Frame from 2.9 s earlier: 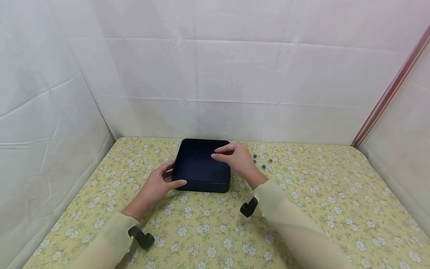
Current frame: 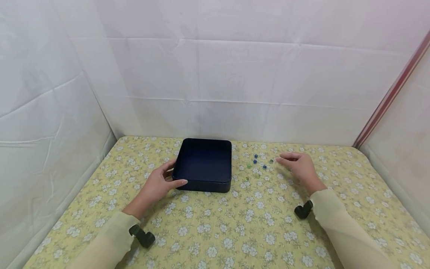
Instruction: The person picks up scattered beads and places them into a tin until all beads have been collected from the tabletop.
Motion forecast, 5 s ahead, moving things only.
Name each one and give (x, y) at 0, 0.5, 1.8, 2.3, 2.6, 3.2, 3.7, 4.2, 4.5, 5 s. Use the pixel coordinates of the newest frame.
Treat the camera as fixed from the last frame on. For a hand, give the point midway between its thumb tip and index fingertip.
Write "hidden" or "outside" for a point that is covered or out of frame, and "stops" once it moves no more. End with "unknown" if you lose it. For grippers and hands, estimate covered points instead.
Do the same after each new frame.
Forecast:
gray-green glass bead: (271, 161) (271, 161) (271, 161) (271, 161) (270, 161) (269, 160) (267, 159) (265, 159) (262, 160) (257, 161)
right hand: (270, 156) (270, 154) (264, 161) (264, 161) (263, 161) (261, 160) (260, 160) (258, 160) (255, 160) (250, 161)

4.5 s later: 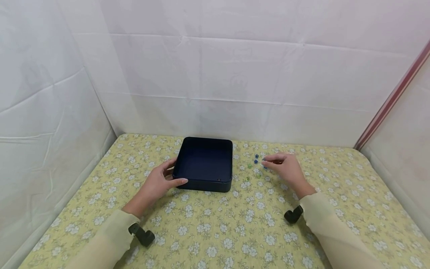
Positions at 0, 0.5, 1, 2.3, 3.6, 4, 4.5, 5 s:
gray-green glass bead: (263, 160) (258, 161) (250, 163) (230, 160) (212, 154) (205, 151) (199, 152) (198, 153)
right hand: (256, 161) (251, 161) (243, 163) (224, 161) (207, 155) (201, 154) (195, 154) (194, 155)

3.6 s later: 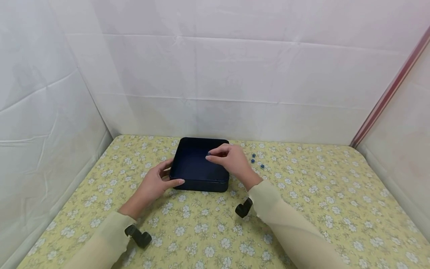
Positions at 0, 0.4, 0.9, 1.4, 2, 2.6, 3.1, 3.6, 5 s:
gray-green glass bead: (209, 154) (202, 151) (196, 152) (195, 154) (195, 156) (195, 158) (195, 159) (195, 164) hidden
right hand: (204, 155) (197, 154) (192, 154) (191, 155) (191, 157) (192, 160) (192, 160) (193, 157) (214, 150)

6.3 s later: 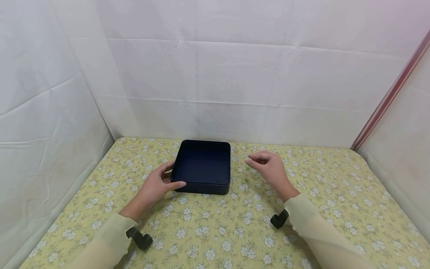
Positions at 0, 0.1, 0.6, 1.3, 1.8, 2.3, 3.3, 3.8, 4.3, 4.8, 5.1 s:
blue glass bead: (263, 169) (263, 169) (263, 169) (263, 169) (263, 169) (263, 169) (263, 169) (261, 167) (256, 165) (251, 164) (247, 163)
right hand: (241, 158) (243, 158) (251, 158) (255, 162) (255, 166) (255, 168) (256, 169) (254, 168) (250, 166) (244, 165) (240, 165)

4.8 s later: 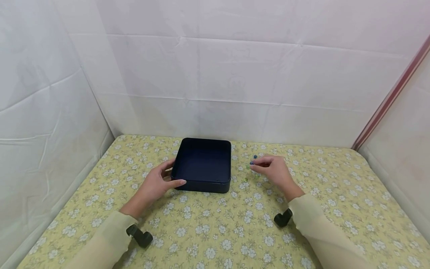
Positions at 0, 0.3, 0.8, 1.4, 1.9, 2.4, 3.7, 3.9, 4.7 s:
blue glass bead: (252, 163) (248, 162) (241, 161) (230, 159) (221, 157) (214, 154) (200, 150) (198, 150) (195, 152)
right hand: (244, 164) (241, 164) (234, 162) (224, 160) (215, 158) (209, 156) (194, 152) (193, 152) (191, 154)

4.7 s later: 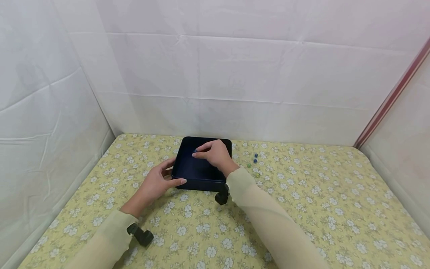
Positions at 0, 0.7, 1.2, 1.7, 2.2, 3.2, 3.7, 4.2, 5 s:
blue glass bead: (195, 152) (195, 156) (196, 157) (197, 158) (198, 171) (198, 171) hidden hidden hidden
right hand: (191, 153) (192, 156) (193, 158) (193, 159) (194, 156) (211, 154) (226, 155) (240, 158) (251, 165)

